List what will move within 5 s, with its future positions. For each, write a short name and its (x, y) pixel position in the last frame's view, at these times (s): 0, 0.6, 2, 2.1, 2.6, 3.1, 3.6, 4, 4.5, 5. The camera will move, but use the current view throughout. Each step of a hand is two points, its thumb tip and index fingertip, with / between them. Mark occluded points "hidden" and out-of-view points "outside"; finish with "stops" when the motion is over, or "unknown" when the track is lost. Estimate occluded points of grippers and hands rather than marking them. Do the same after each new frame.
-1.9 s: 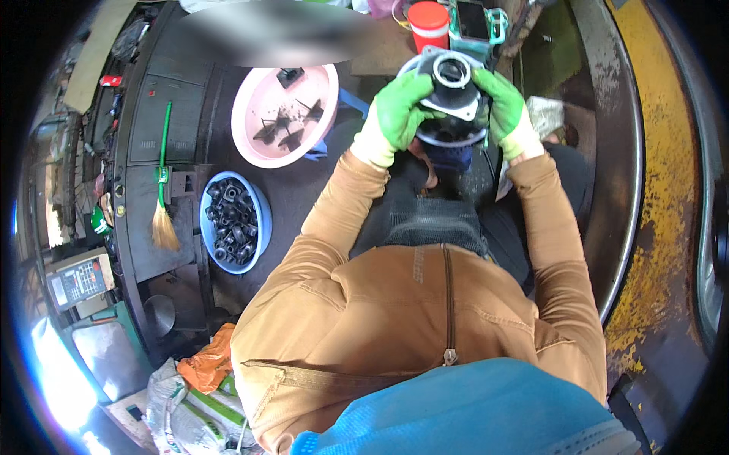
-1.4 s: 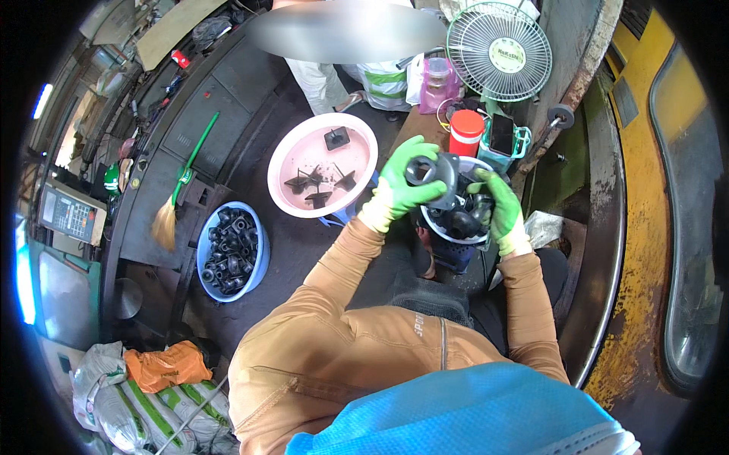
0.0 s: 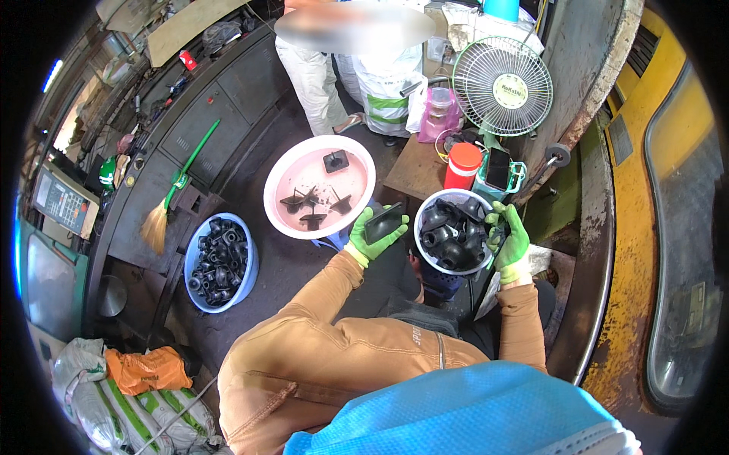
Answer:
black plastic horn with square flange: (383, 224) (379, 227) (382, 224) (382, 224) (382, 224) (382, 224) (382, 224) (382, 224) (373, 208) (303, 163)

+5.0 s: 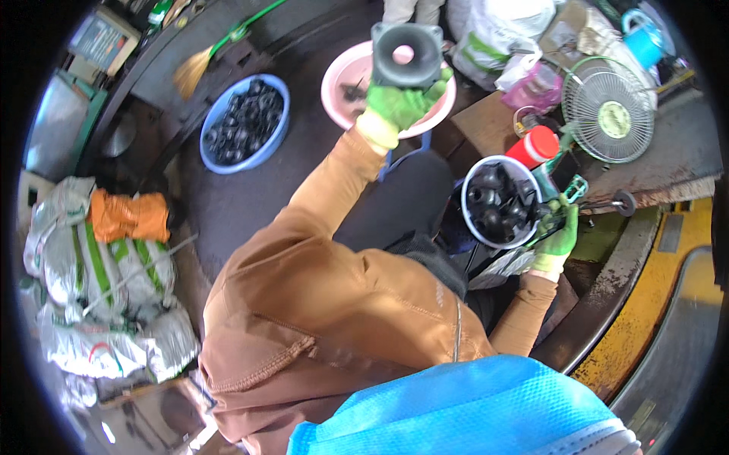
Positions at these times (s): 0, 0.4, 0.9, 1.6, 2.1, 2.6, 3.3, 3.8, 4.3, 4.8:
black plastic horn with square flange: (406, 56) (394, 79) (365, 81) (306, 186) (232, 135) hidden hidden hidden hidden hidden
small green-handled cutters: (552, 220) (552, 223) (553, 222) (565, 233) (615, 257) (617, 265) (561, 266) (544, 234) hidden hidden
left hand: (403, 65)/(423, 52) (407, 86)/(395, 66) (384, 92)/(360, 63) (303, 178)/(303, 179) (237, 135)/(239, 135) (341, 130)/(352, 125) (534, 225)/(534, 206) (517, 211)/(532, 185) (509, 199)/(521, 180) (520, 223)/(536, 196)
right hand: (574, 206)/(561, 197) (575, 205)/(560, 196) (575, 206)/(561, 197) (581, 213)/(568, 210) (631, 240)/(620, 234) (634, 258)/(626, 243) (579, 261)/(572, 248) (548, 232)/(549, 221) (532, 215)/(534, 203) (508, 218)/(519, 201)

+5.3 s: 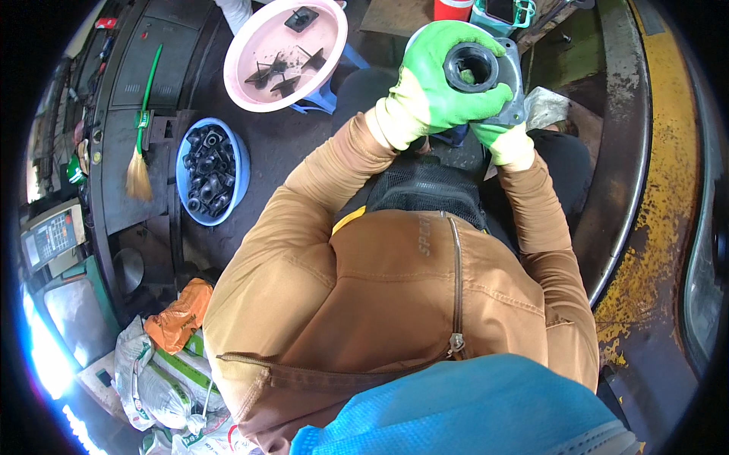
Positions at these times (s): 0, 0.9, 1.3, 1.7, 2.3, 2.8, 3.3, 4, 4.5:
black plastic horn with square flange: (481, 75) (472, 60) (472, 52) (477, 74) (479, 68) (475, 82) (453, 80) (430, 72) (431, 62)
left hand: (497, 95)/(493, 53) (475, 88)/(485, 31) (495, 69)/(486, 34) (485, 99)/(499, 67) (485, 83)/(493, 36) (494, 100)/(498, 60) (456, 105)/(470, 74) (435, 84)/(433, 61) (433, 64)/(429, 42)
right hand: (448, 98)/(456, 59) (451, 77)/(451, 43) (442, 76)/(454, 30) (450, 102)/(448, 60) (446, 91)/(456, 46) (451, 108)/(453, 66) (459, 97)/(449, 77) (451, 77)/(444, 56) (442, 78)/(441, 58)

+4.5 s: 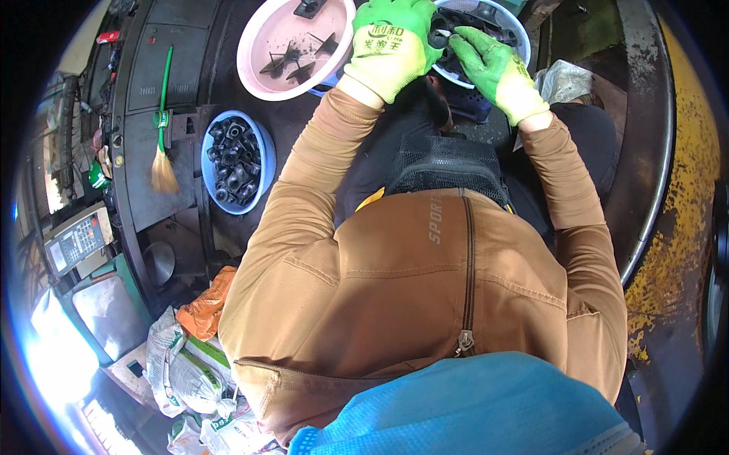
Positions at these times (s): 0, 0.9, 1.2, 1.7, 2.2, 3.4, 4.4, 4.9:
black plastic horn with square flange: (439, 36) (351, 14) (292, 130) (231, 181) hidden hidden hidden hidden
black plastic horn with square flange: hidden hidden hidden hidden hidden (490, 18) (463, 19) (459, 42)
small green-handled cutters: (452, 36) (523, 43) (553, 38) hidden hidden (531, 31) (495, 65) (481, 30)
left hand: (441, 38)/(433, 16) (347, 4)/outside (302, 124)/(296, 122) (240, 177)/(239, 176) (279, 97)/(286, 87) (497, 30)/outside (485, 47)/outside (461, 61)/(468, 23)
right hand: (453, 53)/(450, 32) (529, 15)/(515, 19) (553, 4)/(545, 10) (618, 2)/outside (633, 25)/(617, 16) (533, 31)/(526, 18) (490, 23)/(476, 22) (487, 43)/(480, 23)

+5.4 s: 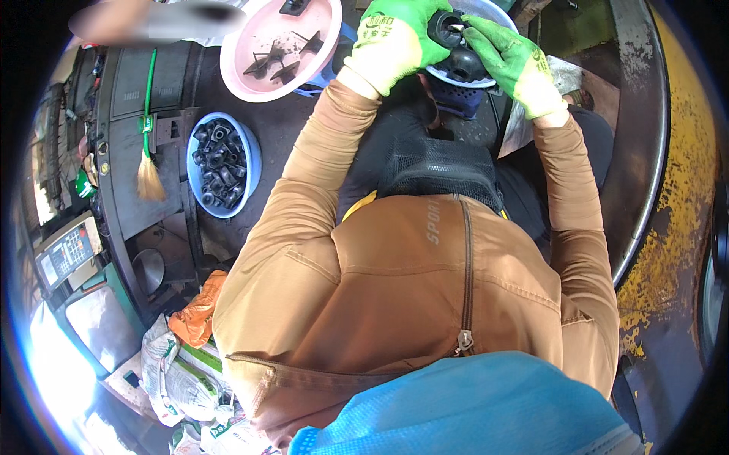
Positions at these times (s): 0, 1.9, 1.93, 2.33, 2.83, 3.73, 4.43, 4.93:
black plastic horn with square flange: (445, 28) (500, 49) (500, 50) (482, 61) (496, 32) (478, 67) (488, 40) (490, 72)
left hand: (451, 39)/(453, 13) (515, 65)/(508, 19) (515, 66)/(509, 20) (499, 95)/(509, 50) (483, 58)/outside (500, 97)/(507, 54) (516, 56)/(501, 9) (505, 99)/(512, 58)
right hand: (471, 43)/(465, 25) (535, 18)/(514, 6) (535, 17)/(510, 5) (459, 96)/(450, 48) (451, 55)/(455, 9) (447, 105)/(441, 50) (461, 54)/(477, 17) (460, 104)/(454, 52)

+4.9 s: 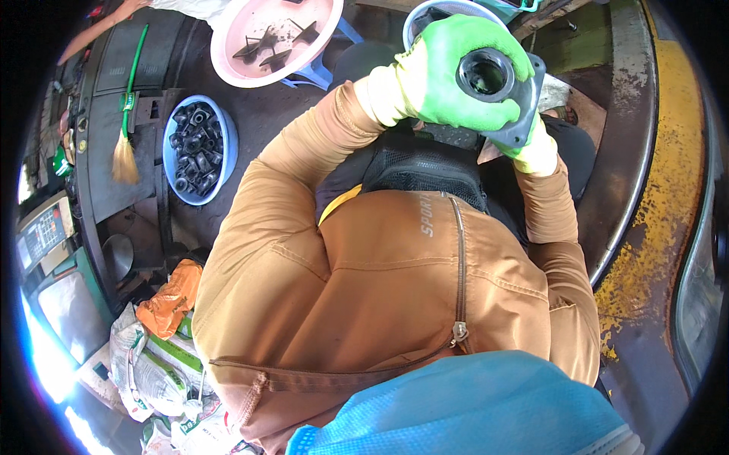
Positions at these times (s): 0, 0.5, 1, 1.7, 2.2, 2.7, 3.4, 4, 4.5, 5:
black plastic horn with square flange: (496, 84) (495, 84) (512, 74) (484, 80) outside outside (241, 64) (175, 166) hidden hidden
small green-handled cutters: hidden hidden hidden hidden (522, 24) outside (511, 21) (561, 52) (557, 65) (569, 83)
left hand: (505, 112)/(518, 74) (482, 115)/(524, 82) (529, 103)/(533, 54) (493, 69)/(507, 48) outside outside (259, 67)/(241, 50) (198, 153)/(193, 151) (272, 50)/(284, 35) (471, 46)/(469, 38)
right hand: (458, 110)/(460, 60) (454, 96)/(465, 45) (474, 84)/(483, 37) (477, 87)/(459, 60) (503, 13)/(512, 15) outside outside (543, 17)/(532, 22) (563, 41)/(550, 34) (584, 69)/(566, 55)

